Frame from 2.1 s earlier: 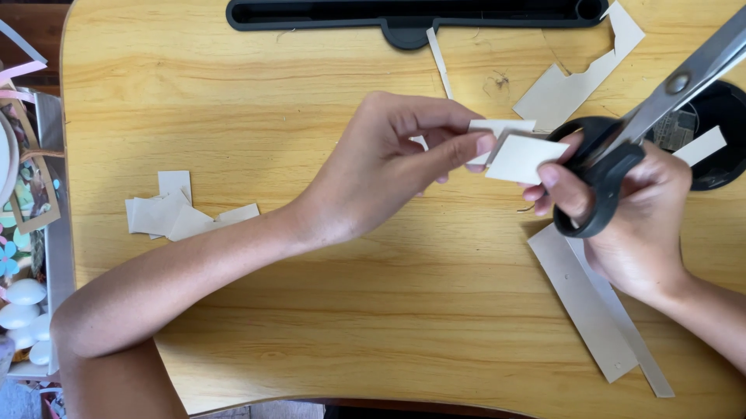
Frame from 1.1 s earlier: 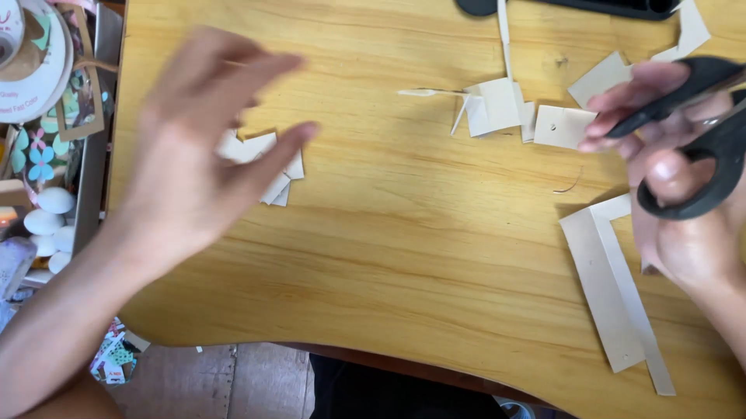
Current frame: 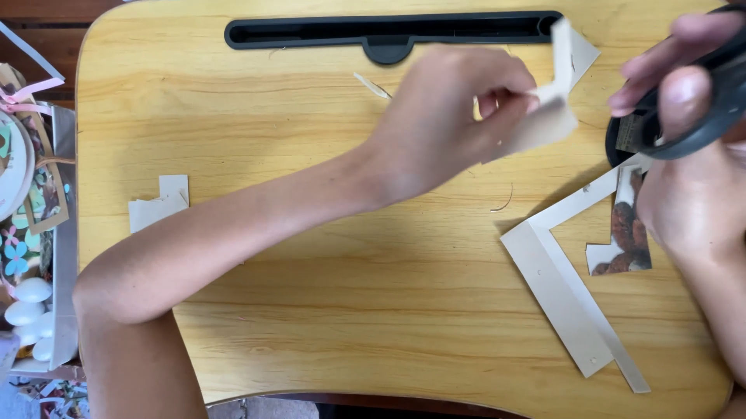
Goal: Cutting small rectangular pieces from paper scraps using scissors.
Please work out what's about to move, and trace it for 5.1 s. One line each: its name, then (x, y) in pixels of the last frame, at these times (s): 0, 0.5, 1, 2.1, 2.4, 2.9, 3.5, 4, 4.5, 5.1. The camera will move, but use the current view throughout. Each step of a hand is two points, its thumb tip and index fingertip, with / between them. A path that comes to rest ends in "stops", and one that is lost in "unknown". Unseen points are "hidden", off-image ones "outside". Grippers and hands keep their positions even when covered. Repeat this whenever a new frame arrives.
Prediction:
black-handled scissors: (705, 102) (651, 127) (607, 163) (492, 164) (495, 165) stops
cream paper piece with punched hole: (542, 116) (556, 113) (508, 36) (551, 103) (559, 103) (557, 105) (562, 106) (569, 112) (566, 107) (571, 97)
left hand: (517, 100)/(514, 119) (525, 120)/(520, 112) (415, 32)/(414, 42) (415, 129)/(419, 145) (425, 132)/(433, 138) (425, 132)/(429, 142) (435, 131)/(443, 124) (436, 135)/(443, 124) (425, 136)/(429, 133) (430, 130)/(424, 122)
right hand: (683, 83)/(685, 35) (554, 137)/(595, 151) (558, 273)/(549, 166) (482, 256)/(453, 192) (485, 257)/(450, 176) (489, 260)/(453, 175) (486, 255)/(456, 179) (489, 261)/(466, 196) (486, 260)/(457, 182) (482, 250)/(460, 182)

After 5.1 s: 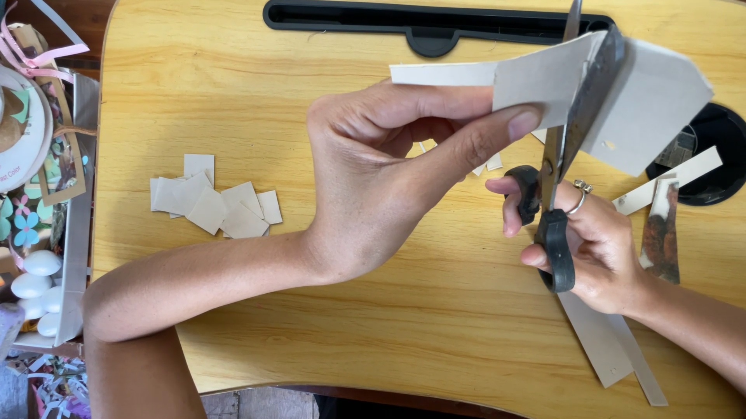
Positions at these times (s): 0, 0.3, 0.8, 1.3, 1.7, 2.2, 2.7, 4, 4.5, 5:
black-handled scissors: (551, 171) (551, 167) (552, 163) (563, 179) (559, 180) (566, 198) (563, 195) (559, 160) stops
cream paper piece with punched hole: (635, 105) (636, 100) hidden hidden hidden hidden hidden (540, 162) stops
small cream paper rectangle: hidden hidden (544, 91) (560, 127) (555, 135) (561, 152) (563, 154) (537, 65) (538, 75) (537, 81)
left hand: (522, 128)/(515, 119) (523, 121)/(513, 102) (525, 131)/(516, 111) (540, 157)/(540, 160) (537, 166)/(540, 163) (539, 178)/(548, 165) (546, 178)/(546, 180) (519, 79)/(508, 64) (519, 79)/(516, 72) (518, 88)/(518, 83)
right hand: (528, 255)/(504, 184) (524, 248)/(509, 198) (518, 233)/(524, 230) (535, 257)/(508, 194) (527, 250)/(509, 203) (535, 271)/(514, 217) (528, 254)/(514, 227) (542, 247)/(531, 209) (539, 246)/(517, 200) (536, 245)/(519, 200)

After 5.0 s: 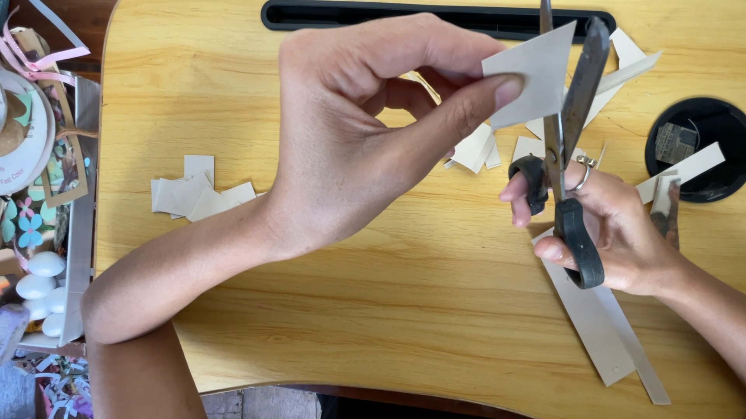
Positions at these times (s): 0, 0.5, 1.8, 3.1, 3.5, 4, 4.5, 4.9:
black-handled scissors: (555, 156) (551, 155) (558, 166) (609, 137) (718, 226) (516, 323) (513, 328) (504, 326)
cream paper piece with punched hole: (530, 149) (530, 149) (530, 149) (530, 149) (530, 149) (530, 149) (578, 187) (538, 169)
small cream paper rectangle: (529, 77) (528, 79) (542, 127) (407, 14) (388, 137) hidden hidden hidden
left hand: (510, 84)/(511, 79) (511, 86)/(513, 79) (529, 128)/(523, 131) outside (404, 107)/(389, 111) (534, 205)/(531, 158) (535, 176)/(525, 182) (521, 150)/(505, 177)
right hand: (535, 243)/(518, 198) (527, 239)/(528, 216) (534, 245)/(504, 199) (617, 214)/(560, 179) (676, 276)/(659, 236) (585, 344)/(549, 320) (545, 351)/(550, 330) (541, 361)/(550, 325)

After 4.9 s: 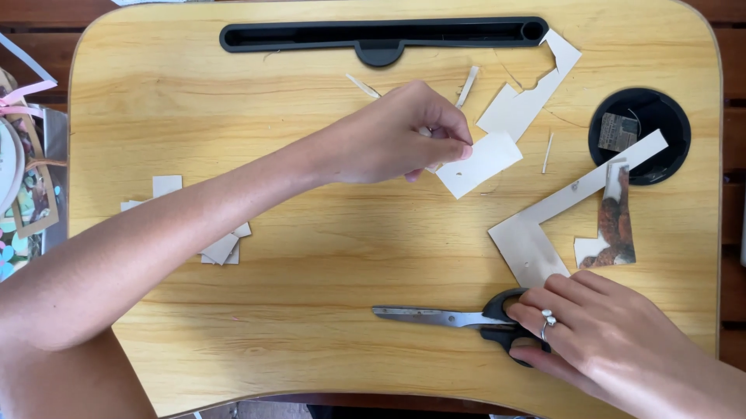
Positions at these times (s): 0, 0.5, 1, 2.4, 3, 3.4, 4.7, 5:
cream paper piece with punched hole: (479, 164) (484, 226) stops
bunch of small paper offcuts: (416, 146) (416, 146) (430, 144) (359, 142) (315, 174) (305, 240) (308, 227) (304, 229)
notched cream paper scrap: (527, 100) (527, 100) (527, 100) (527, 100) (527, 100) (527, 100) (597, 94) (581, 114)
thin paper sliver: (547, 152) (547, 152) (547, 152) (547, 152) (547, 152) (547, 152) (547, 152) (526, 148)
left hand: (463, 148)/(451, 175) (451, 179)/(462, 150) (426, 150)/(394, 151) (379, 50)/(413, 88) (330, 160)/(345, 155) (324, 228)/(331, 229) (324, 219)/(324, 225) (322, 225)/(323, 234)
right hand: (508, 351)/(514, 314) (522, 349)/(512, 309) (508, 201)/(506, 180) (386, 112)/(400, 123) (485, 75)/(459, 62) (466, 83)/(429, 70) (607, 110)/(607, 59) (580, 171)/(549, 168)

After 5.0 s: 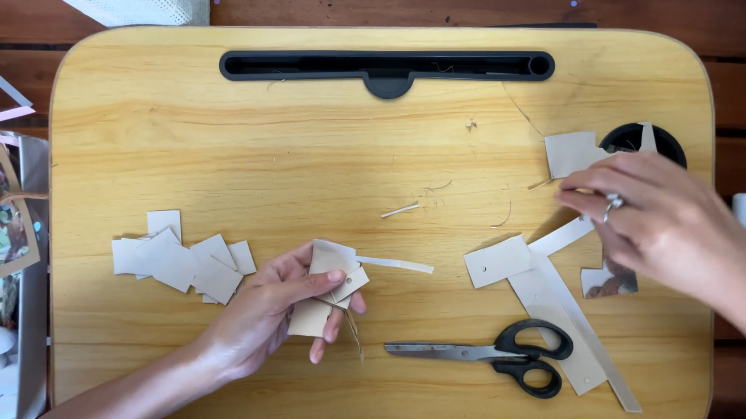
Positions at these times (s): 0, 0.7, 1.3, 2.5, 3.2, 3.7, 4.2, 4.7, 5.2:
bunch of small paper offcuts: (330, 285) (336, 291) (338, 294) (353, 320) (382, 305) (392, 296) (396, 295) (395, 287) (399, 289)
thin paper sliver: (541, 184) (527, 205) (415, 211) hidden hidden hidden hidden hidden hidden
left hand: (344, 275)/(343, 281) (346, 282)/(346, 286) (351, 285)/(351, 288) (370, 313)/(368, 314) (382, 221)/(421, 283) (405, 262)/(405, 281) (396, 246)/(424, 293) (411, 263)/(411, 277) (415, 263)/(415, 280)
right hand: (596, 210)/(566, 207) (572, 231)/(546, 203) (543, 183)/(479, 156) (444, 234)/(438, 233) (393, 308)/(385, 309) (464, 226)/(444, 202) (455, 253)/(455, 246) (459, 231)/(440, 223) (459, 227)/(463, 214)

